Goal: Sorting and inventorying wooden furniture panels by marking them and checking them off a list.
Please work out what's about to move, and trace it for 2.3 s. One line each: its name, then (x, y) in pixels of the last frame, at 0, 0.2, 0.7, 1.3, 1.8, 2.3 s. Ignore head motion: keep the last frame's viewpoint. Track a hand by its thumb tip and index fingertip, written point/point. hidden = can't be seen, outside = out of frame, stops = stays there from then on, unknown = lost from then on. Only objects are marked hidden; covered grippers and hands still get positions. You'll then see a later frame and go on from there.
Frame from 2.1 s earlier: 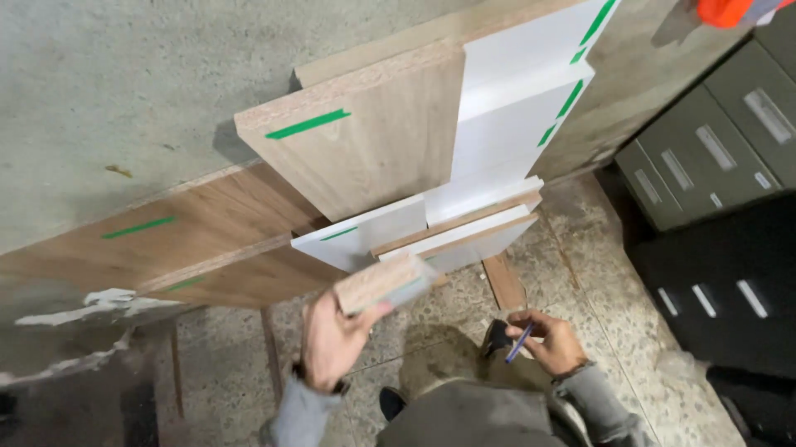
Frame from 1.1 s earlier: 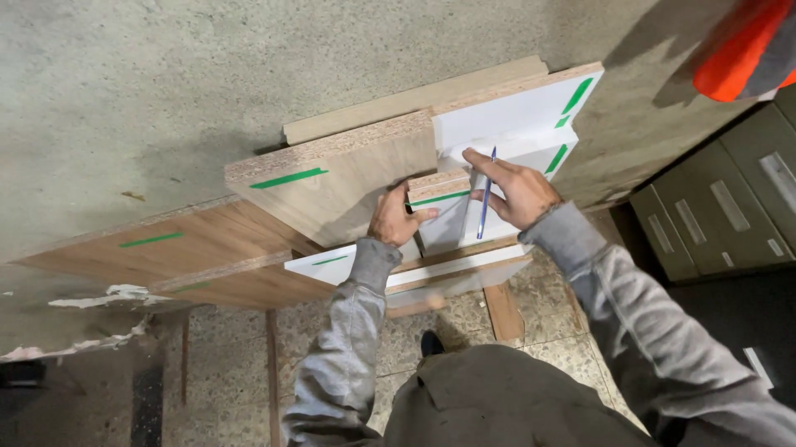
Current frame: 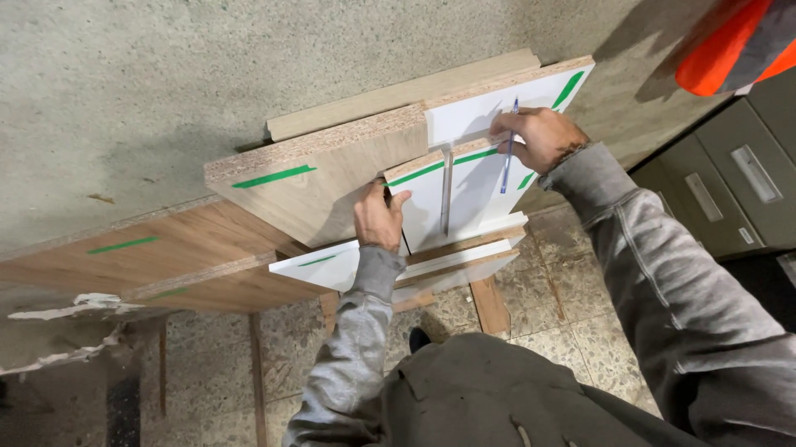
blue ballpoint pen: (509, 147) (494, 150) (470, 165) (482, 240) (488, 246) (483, 225)
left hand: (413, 191)/(386, 182) (410, 191)/(382, 194) (405, 188)/(391, 193) (416, 232)/(396, 226) (423, 219)/(404, 226) (424, 218)/(399, 229)
right hand: (500, 147)/(496, 129) (488, 156)/(481, 128) (460, 164)/(460, 142) (472, 235)/(487, 219) (467, 242)/(460, 248) (469, 227)/(460, 231)

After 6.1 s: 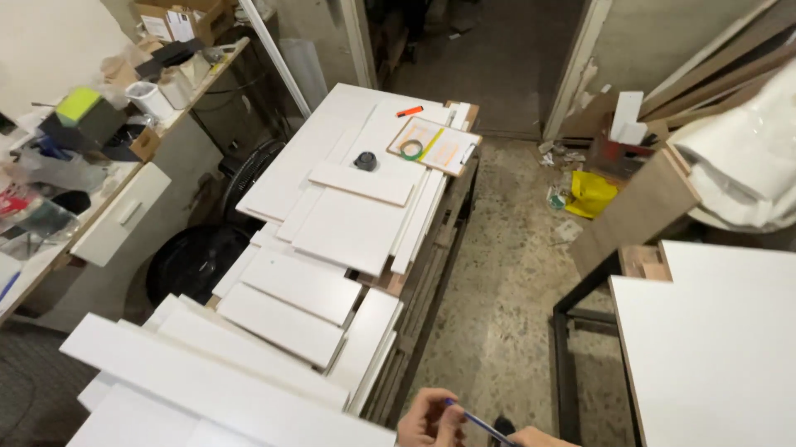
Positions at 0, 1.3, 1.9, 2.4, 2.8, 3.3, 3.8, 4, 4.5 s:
blue ballpoint pen: (483, 425) (499, 121) (495, 125) (492, 127) (484, 130) (465, 129) (460, 130) (457, 132) (455, 138)
roll of green tape: (412, 149) (412, 149) (420, 158) (397, 180) (379, 212) stops
left hand: (459, 403)/(456, 405) (443, 156)/(433, 145) (421, 170)/(419, 164) (404, 185)/(403, 180) (406, 203)/(395, 202) (451, 237)/(431, 234) (444, 218)/(422, 215) (449, 226)/(434, 228) (468, 256)/(457, 284)
right hand: (514, 444)/outside (496, 122)/(489, 121) (493, 126)/(488, 125) (491, 132)/(483, 126) (487, 136)/(476, 127) (467, 134)/(460, 127) (464, 140)/(453, 131) (461, 142)/(450, 133) (460, 149)/(446, 138)

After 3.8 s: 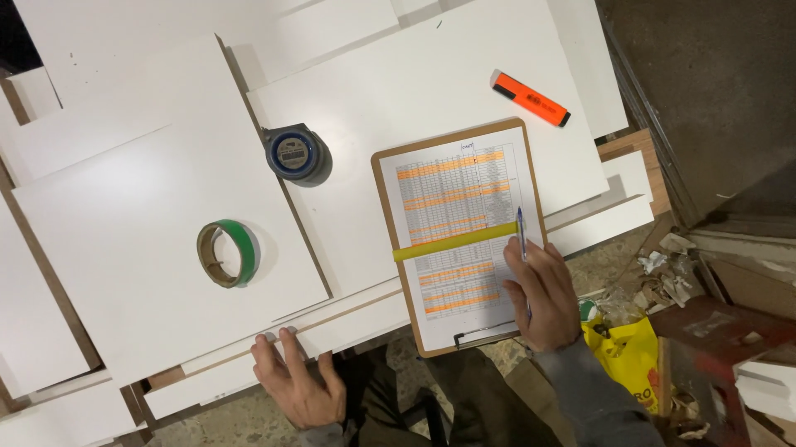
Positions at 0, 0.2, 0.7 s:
blue ballpoint pen: (525, 258) (512, 259) (499, 258)
left hand: (323, 354)/(285, 332) (316, 372)/(277, 370) (345, 365)/(295, 380)
right hand: (506, 282)/(509, 251) (496, 281)/(497, 250) (483, 282)/(483, 247)

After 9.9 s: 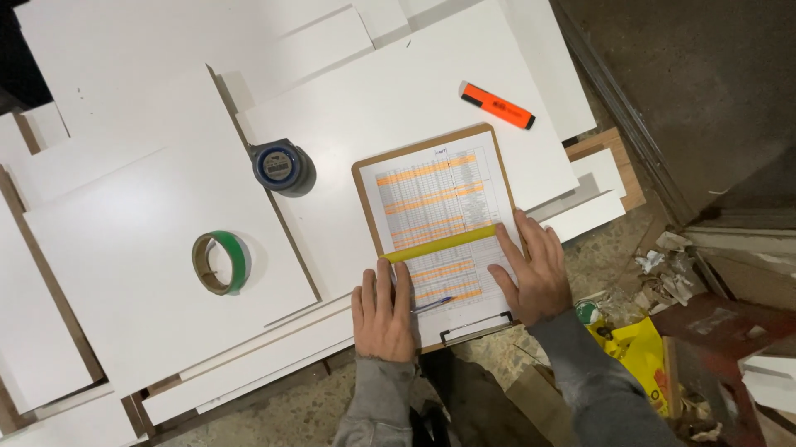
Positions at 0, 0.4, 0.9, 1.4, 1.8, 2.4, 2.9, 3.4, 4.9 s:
blue ballpoint pen: (429, 304) (431, 305) (435, 295) (436, 291) (437, 291) (490, 284) (519, 239) (515, 239) (296, 138)
orange highlighter: (498, 107) (498, 107) (498, 107) (498, 107) (498, 107) (498, 107) (498, 107) (498, 107) (514, 104)
black and orange highlighter cap: (471, 94) (471, 94) (471, 94) (471, 94) (471, 94) (471, 94) (471, 94) (471, 94) (488, 92)
left hand: (396, 301)/(397, 265) (398, 304)/(399, 264) (400, 297)/(399, 256) (403, 291)/(400, 252) (403, 293)/(399, 252) (482, 320)/(459, 281) (467, 295)/(433, 233) (468, 292)/(436, 238) (471, 295)/(437, 240)
right hand: (493, 267)/(502, 228) (496, 267)/(504, 229) (492, 267)/(502, 224) (490, 264)/(503, 221) (490, 263)/(503, 221) (492, 277)/(503, 259) (479, 224)/(480, 218) (476, 225)/(479, 221) (514, 120)/(533, 102)

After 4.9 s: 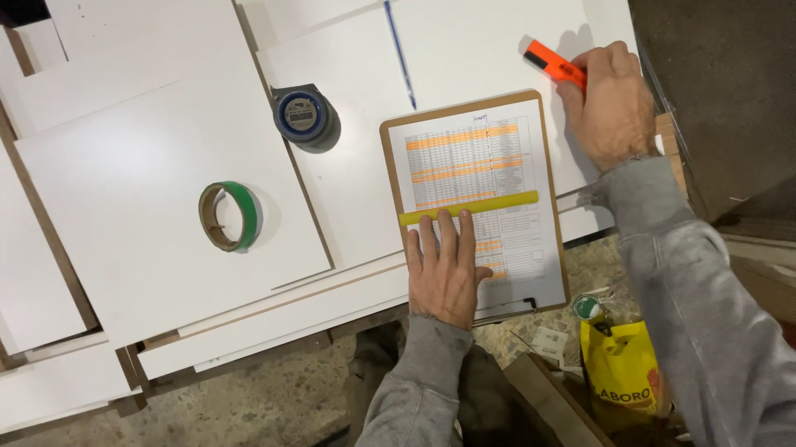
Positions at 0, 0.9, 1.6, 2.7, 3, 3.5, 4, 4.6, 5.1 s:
orange highlighter: (563, 70) (652, 267) (571, 181) (578, 182) (578, 182) (579, 182) (579, 181) (580, 182) (581, 175)
black and orange highlighter cap: (536, 53) (347, 317) (472, 252) (480, 260) stops
left hand: (489, 275)/(461, 213) (414, 342)/(387, 323) (490, 265)/(456, 250) (488, 265)/(466, 253) stops
right hand: (560, 88)/(584, 70) (631, 271)/(617, 277) (527, 191)/(550, 196) (536, 190)/(559, 209) (536, 191)/(559, 207) (537, 190)/(559, 207) (537, 191)/(556, 201) (537, 191)/(557, 204) (585, 176)/(568, 194)

